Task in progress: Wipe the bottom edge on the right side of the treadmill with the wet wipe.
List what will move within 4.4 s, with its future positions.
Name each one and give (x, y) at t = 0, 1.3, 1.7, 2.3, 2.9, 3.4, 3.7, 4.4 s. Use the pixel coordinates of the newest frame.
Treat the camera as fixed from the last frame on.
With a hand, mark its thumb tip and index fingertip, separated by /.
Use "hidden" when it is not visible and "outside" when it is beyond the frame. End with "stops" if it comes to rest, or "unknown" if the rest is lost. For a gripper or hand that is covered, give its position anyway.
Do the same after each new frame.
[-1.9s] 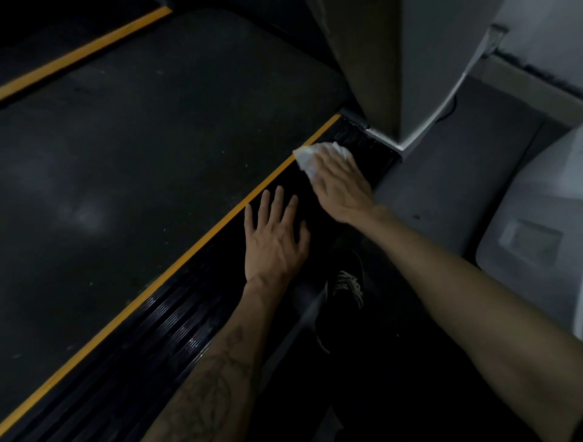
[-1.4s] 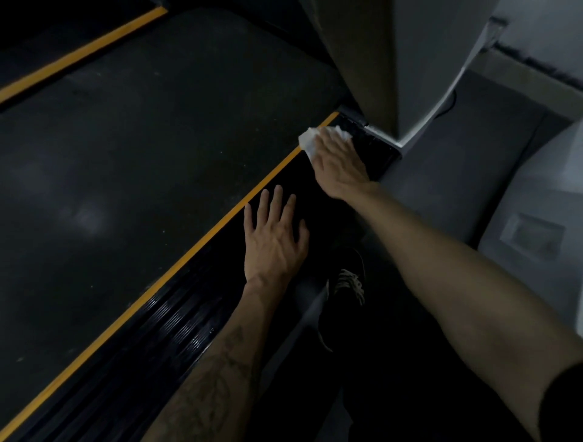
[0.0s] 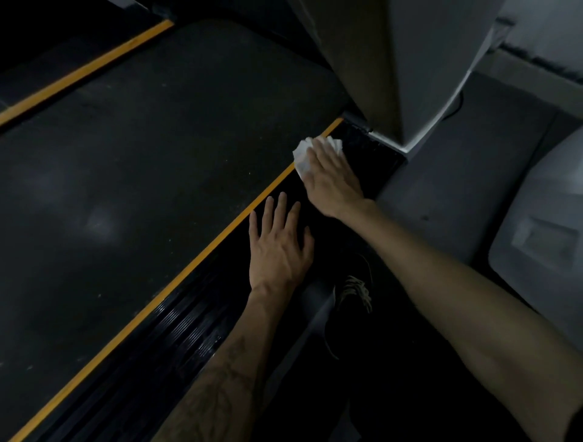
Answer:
white wet wipe: (314, 153) (327, 144) (327, 144) (340, 133) (340, 151) (348, 147) (349, 155) (361, 153)
left hand: (307, 227)/(294, 201) (322, 207)/(308, 180) stops
right hand: (307, 169)/(315, 144) (318, 157)/(327, 133) (319, 160)/(329, 136) (329, 149)/(346, 127) (327, 170)/(345, 144) (337, 164)/(354, 141) (338, 177)/(353, 151) (350, 173)/(364, 148)

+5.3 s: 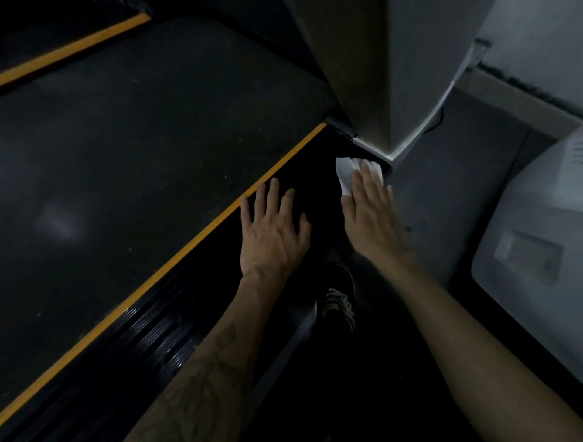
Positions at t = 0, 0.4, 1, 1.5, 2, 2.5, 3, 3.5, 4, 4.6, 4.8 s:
white wet wipe: (356, 172) (362, 172) (363, 163) (358, 159) (348, 150) (322, 132) (325, 134) (353, 156) (355, 163) (349, 163) (322, 166)
left hand: (304, 212)/(288, 186) (303, 212)/(288, 186) (303, 211)/(288, 187) (304, 211)/(289, 186) (304, 212)/(288, 186) (303, 211)/(287, 187) (304, 212)/(288, 187) (303, 211)/(288, 186) (304, 215)/(288, 190) (270, 226)/(250, 189) (249, 230)/(225, 190)
right hand: (348, 195)/(358, 168) (351, 196)/(366, 170) (352, 185)/(362, 168) (333, 180)/(357, 156) (324, 174)/(345, 144) (298, 147)/(302, 129) (306, 156)/(319, 129) (339, 176)/(354, 158) (331, 179)/(341, 159) (311, 190)/(342, 159) (287, 199)/(315, 161)

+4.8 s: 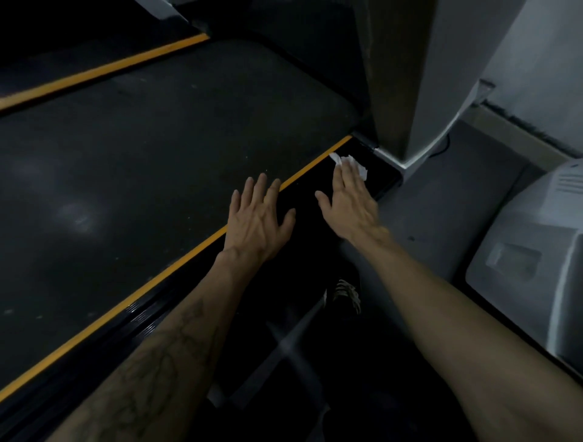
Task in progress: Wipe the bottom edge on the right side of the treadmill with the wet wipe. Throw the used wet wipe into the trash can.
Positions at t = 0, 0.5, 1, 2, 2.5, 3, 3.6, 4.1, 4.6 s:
white wet wipe: (350, 167) (241, 168) (11, 234) outside hidden hidden hidden hidden hidden
left hand: (293, 207)/(275, 176) (193, 219)/(165, 182) outside outside unknown
right hand: (319, 190)/(344, 163) (216, 207)/(233, 163) (2, 296)/(5, 226) outside unknown

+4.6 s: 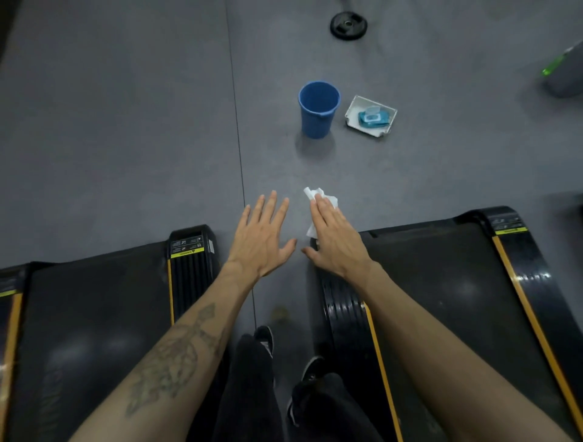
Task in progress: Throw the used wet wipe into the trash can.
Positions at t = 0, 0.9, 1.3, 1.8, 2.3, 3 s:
white wet wipe: (322, 202) (308, 81) (323, 31) outside (328, 25) (321, 92)
left hand: (295, 237)/(282, 196) (278, 108)/(272, 72) (288, 53)/(283, 23) (296, 21)/outside (305, 35)/(303, 20) (310, 97)/(309, 86)
right hand: (302, 248)/(316, 198) (282, 124)/(304, 78) (299, 65)/(321, 28) (308, 23)/outside (317, 42)/(328, 23) (314, 103)/(318, 91)

